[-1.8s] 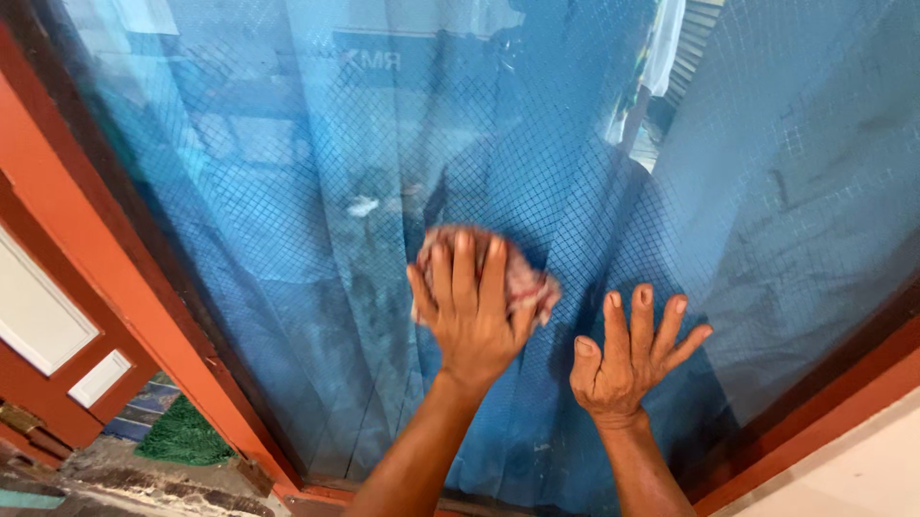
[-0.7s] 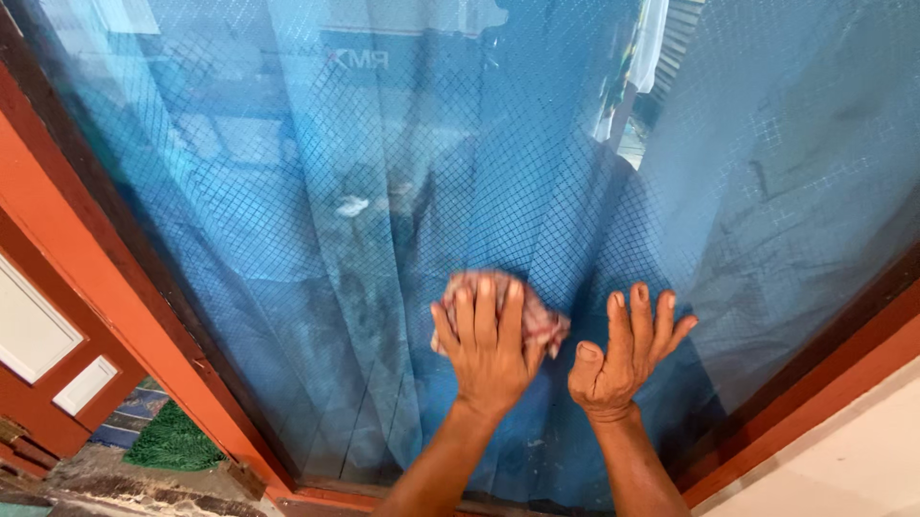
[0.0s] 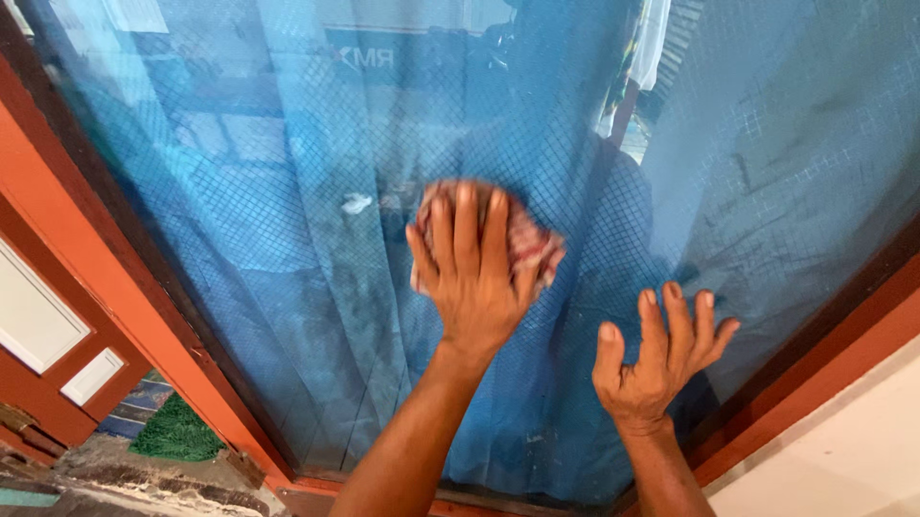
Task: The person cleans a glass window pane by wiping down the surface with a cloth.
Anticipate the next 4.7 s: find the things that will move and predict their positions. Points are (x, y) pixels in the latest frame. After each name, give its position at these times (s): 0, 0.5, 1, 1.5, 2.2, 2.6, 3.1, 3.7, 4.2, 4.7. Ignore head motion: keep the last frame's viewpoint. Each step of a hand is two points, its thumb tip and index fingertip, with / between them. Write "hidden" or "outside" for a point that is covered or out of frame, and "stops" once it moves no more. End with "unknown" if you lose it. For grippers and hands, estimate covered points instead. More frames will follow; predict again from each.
red and white checkered cloth: (484, 240) (504, 320) (541, 224) (538, 323) (545, 328) (524, 307) (502, 318) (527, 317) (562, 271) (558, 358)
left hand: (534, 249)/(495, 200) (539, 323)/(508, 288) (587, 239)/(548, 186) (579, 331)/(559, 292) (582, 362)/(566, 304) (506, 369)/(499, 285) (444, 382)/(457, 308) (444, 376)/(443, 320) (465, 343)/(466, 315) (482, 350)/(479, 316)
right hand: (611, 327)/(644, 296) (629, 326)/(645, 291) (624, 331)/(641, 295) (638, 341)/(653, 302) (619, 383)/(641, 353) (508, 353)/(537, 314) (480, 325)/(513, 293) (493, 330)/(526, 293) (488, 274)/(555, 233) (504, 342)/(557, 328)

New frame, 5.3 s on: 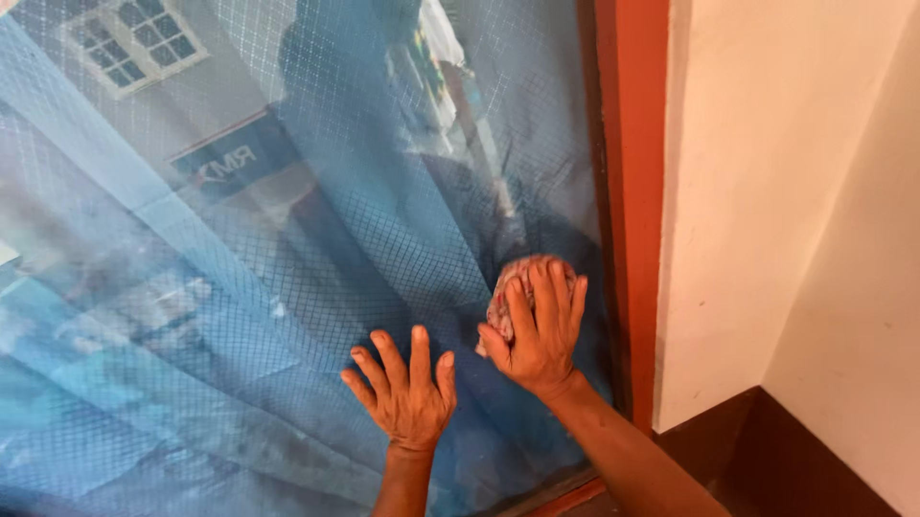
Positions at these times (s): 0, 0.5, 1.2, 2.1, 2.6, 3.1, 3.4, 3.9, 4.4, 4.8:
red and white checkered cloth: (529, 300) (538, 221) (566, 219) (584, 331) (569, 280) (572, 339) (569, 266) (577, 346) (574, 323) (569, 283)
left hand: (449, 352)/(415, 323) (452, 351)/(419, 321) (479, 338)/(449, 308) stops
right hand: (477, 316)/(510, 271) (483, 251)/(519, 202) (516, 239)/(558, 192) (544, 350)/(580, 317) (528, 296)/(568, 258) (532, 347)/(563, 315) (523, 285)/(561, 247) (540, 353)/(568, 324) (538, 343)/(568, 310) (527, 296)/(561, 260)

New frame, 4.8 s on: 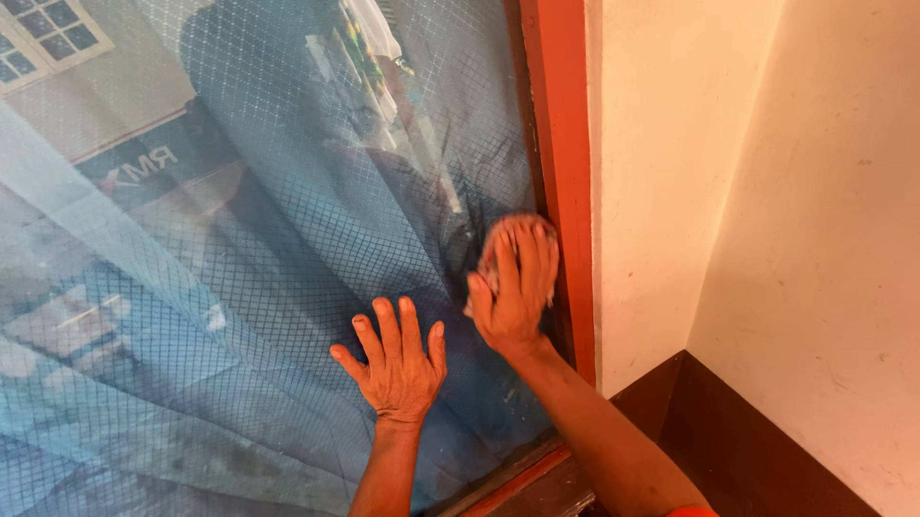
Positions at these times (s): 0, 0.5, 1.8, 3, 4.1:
red and white checkered cloth: (515, 261) (532, 338) (517, 321) (466, 274) (471, 344)
left hand: (439, 324)/(401, 299) (438, 324)/(396, 299) (432, 328)/(396, 303) (379, 361)/(350, 336) (382, 366)/(352, 341)
right hand: (476, 278)/(505, 240) (502, 348)/(529, 318) (484, 336)/(506, 303) (420, 305)/(437, 263) (446, 364)/(445, 330)

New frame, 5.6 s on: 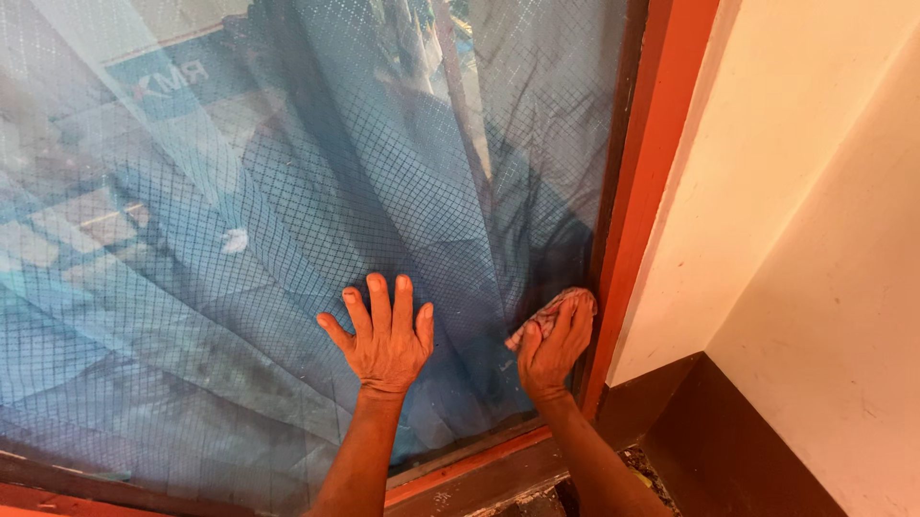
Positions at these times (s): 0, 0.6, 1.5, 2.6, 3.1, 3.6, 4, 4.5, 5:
red and white checkered cloth: (555, 319) (558, 272) (527, 323) (484, 235) (485, 338) (491, 300) (492, 293) (495, 303) (498, 307)
left hand: (427, 304)/(401, 276) (426, 305)/(399, 278) (422, 306)/(398, 278) (415, 303)/(399, 275) (375, 307)/(352, 284) (379, 309)/(356, 286) stops
right hand: (533, 318)/(571, 295) (536, 278)/(575, 248) (494, 328)/(512, 298) (446, 257)/(458, 220) (459, 354)/(454, 329) (464, 309)/(464, 282) (465, 308)/(466, 283) (469, 313)/(464, 291) (475, 313)/(473, 294)

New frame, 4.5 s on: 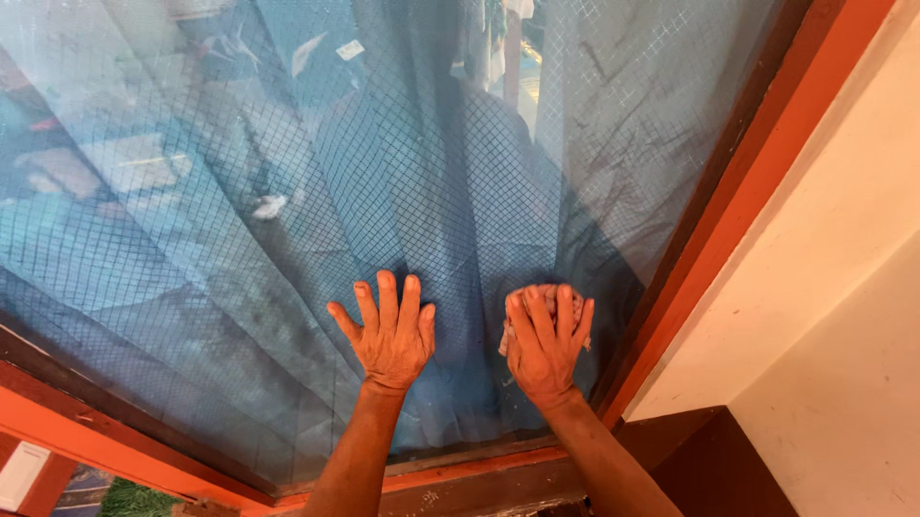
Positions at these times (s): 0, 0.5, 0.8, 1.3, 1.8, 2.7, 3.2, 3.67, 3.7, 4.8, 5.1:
red and white checkered cloth: (546, 320) (551, 326) (542, 339) (538, 332) (540, 317) (490, 340) (508, 276) (479, 332) (477, 324) (455, 276) (444, 354)
left hand: (432, 305)/(411, 275) (433, 307)/(411, 278) (431, 306)/(411, 276) (428, 306)/(407, 277) (426, 313)/(407, 284) (426, 315)/(414, 288) (405, 315)/(399, 289) (398, 320)/(390, 293) (398, 320)/(390, 293) (387, 323)/(381, 296) (386, 322)/(380, 297)
right hand: (517, 324)/(517, 302) (525, 327)/(527, 307) (521, 335)/(513, 314) (514, 327)/(512, 308) (497, 324)/(518, 303) (471, 336)/(512, 315) (484, 281)/(542, 251) (466, 328)/(508, 306) (462, 320)/(506, 298) (431, 280)/(476, 254) (430, 350)/(473, 332)

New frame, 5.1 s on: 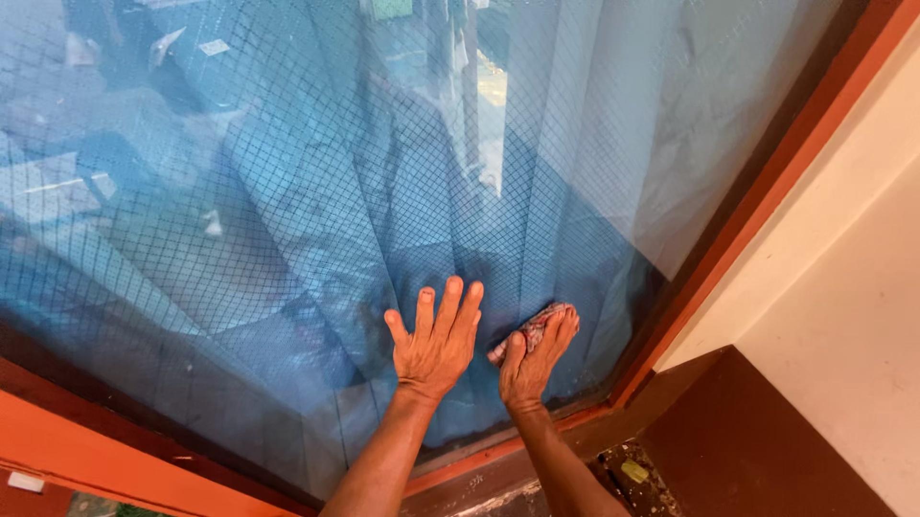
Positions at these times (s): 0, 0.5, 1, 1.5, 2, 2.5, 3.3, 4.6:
red and white checkered cloth: (535, 332) (541, 265) (559, 281) (595, 309) (591, 275) (565, 245) (545, 241) (520, 250)
left hand: (474, 307)/(475, 280) (472, 311)/(473, 284) (474, 310)/(474, 283) (481, 306)/(482, 278) (480, 316)/(480, 287) (458, 315)/(454, 285) (424, 321)/(418, 296) (414, 323)/(407, 295)
right hand: (518, 330)/(562, 305) (513, 274)/(560, 243) (536, 286)/(578, 254) (579, 308)/(624, 282) (562, 284)/(611, 250) (520, 263)/(551, 227) (505, 257)/(527, 217) (486, 274)/(493, 238)

